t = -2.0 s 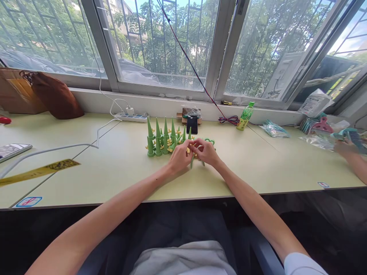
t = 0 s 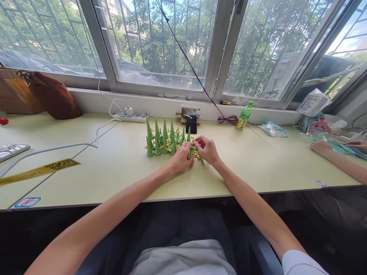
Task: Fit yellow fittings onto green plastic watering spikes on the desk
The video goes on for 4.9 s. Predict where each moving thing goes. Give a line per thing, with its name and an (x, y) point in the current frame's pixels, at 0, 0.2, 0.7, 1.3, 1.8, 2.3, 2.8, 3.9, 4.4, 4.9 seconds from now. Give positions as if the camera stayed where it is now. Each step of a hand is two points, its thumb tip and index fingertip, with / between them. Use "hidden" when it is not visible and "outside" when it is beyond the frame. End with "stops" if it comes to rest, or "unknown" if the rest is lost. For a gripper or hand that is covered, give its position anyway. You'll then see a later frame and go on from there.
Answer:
green plastic watering spike: (192, 151) (192, 152) (190, 144) stops
left hand: (191, 158)/(197, 148) (192, 157)/(198, 149) (192, 150)/(195, 144) (190, 146)/(192, 140) (190, 146)/(192, 136) (190, 147)/(191, 137) stops
right hand: (195, 143)/(195, 143) (196, 141)/(196, 142) (201, 136)/(200, 138) (199, 138)/(198, 140) (196, 139)/(195, 141) (194, 141)/(193, 141) (193, 141)/(193, 143) (195, 139)/(197, 150) (191, 143)/(193, 143) (193, 141)/(197, 150)

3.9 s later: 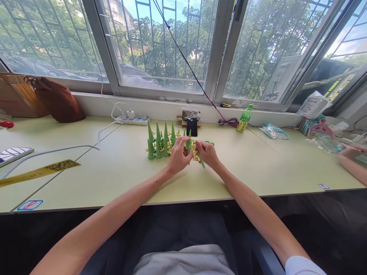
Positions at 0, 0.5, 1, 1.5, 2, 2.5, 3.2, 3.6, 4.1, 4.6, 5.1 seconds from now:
right hand: (196, 141)/(198, 152) (192, 145)/(193, 145) (194, 143)/(198, 152) (192, 146)/(195, 146) (194, 143)/(196, 149) (193, 145)/(194, 147) (193, 145)/(194, 148) (193, 145)/(194, 148) (194, 143)/(201, 153) stops

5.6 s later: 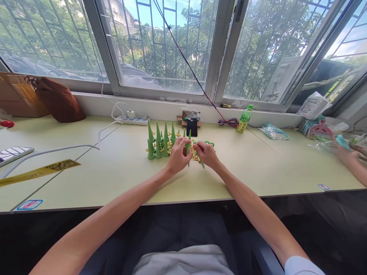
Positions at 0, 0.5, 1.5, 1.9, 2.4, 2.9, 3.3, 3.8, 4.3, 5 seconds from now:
green plastic watering spike: (188, 149) (188, 149) (188, 149) (189, 150) (191, 152) (194, 150) (195, 148) (193, 145) stops
left hand: (190, 150)/(192, 145) (190, 149)/(192, 145) (191, 149)/(192, 145) (190, 150)/(192, 146) (191, 147)/(194, 145) (191, 153)/(197, 147) (194, 149)/(197, 145) (195, 148)/(196, 147) (196, 149)/(190, 153) (194, 150)/(186, 157)
right hand: (194, 145)/(199, 152) (194, 144)/(199, 152) (193, 145)/(199, 153) (194, 144)/(201, 153) (195, 143)/(200, 152) (197, 139)/(203, 151) (198, 139)/(202, 149) (197, 141)/(197, 147) (195, 143)/(196, 148) (194, 148)/(195, 150)

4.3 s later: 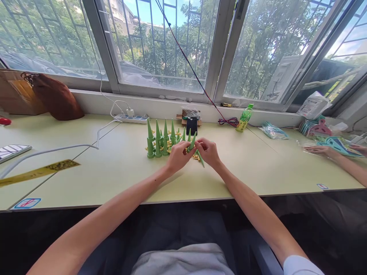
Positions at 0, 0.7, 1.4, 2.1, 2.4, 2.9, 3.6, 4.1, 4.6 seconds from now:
green plastic watering spike: (192, 144) (191, 146) (195, 145) (206, 139) (207, 135) (209, 137) (208, 142) (207, 138) (208, 136)
left hand: (195, 148)/(190, 152) (194, 150)/(186, 156) (196, 150)/(193, 154) (194, 151)/(194, 152) (194, 151)/(194, 153) stops
right hand: (195, 142)/(196, 147) (194, 147)/(194, 149) (194, 145)/(200, 149) (209, 136)/(208, 140) (211, 134)/(210, 135) (212, 136)/(209, 136) (211, 136)/(213, 142) (211, 136)/(209, 138) (214, 136)/(211, 137)

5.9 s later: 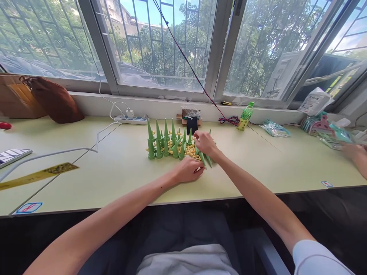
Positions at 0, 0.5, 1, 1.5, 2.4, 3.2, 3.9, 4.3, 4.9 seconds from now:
left hand: (203, 168)/(200, 174) (203, 168)/(199, 174) (202, 169)/(197, 174) (200, 167)/(197, 172) (191, 147)/(190, 142) (192, 149)/(193, 141) (193, 152)/(195, 145) stops
right hand: (196, 139)/(193, 138) (195, 143)/(196, 141) (193, 142)/(193, 141) (192, 138)/(190, 137) (194, 143)/(193, 142) (196, 143)/(196, 146) (193, 157)/(194, 156) stops

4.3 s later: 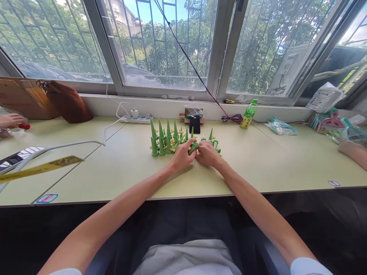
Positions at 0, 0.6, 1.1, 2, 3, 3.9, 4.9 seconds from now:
right hand: (197, 154)/(197, 155) (196, 152)/(197, 156) (197, 151)/(195, 154) (200, 140)/(201, 143) stops

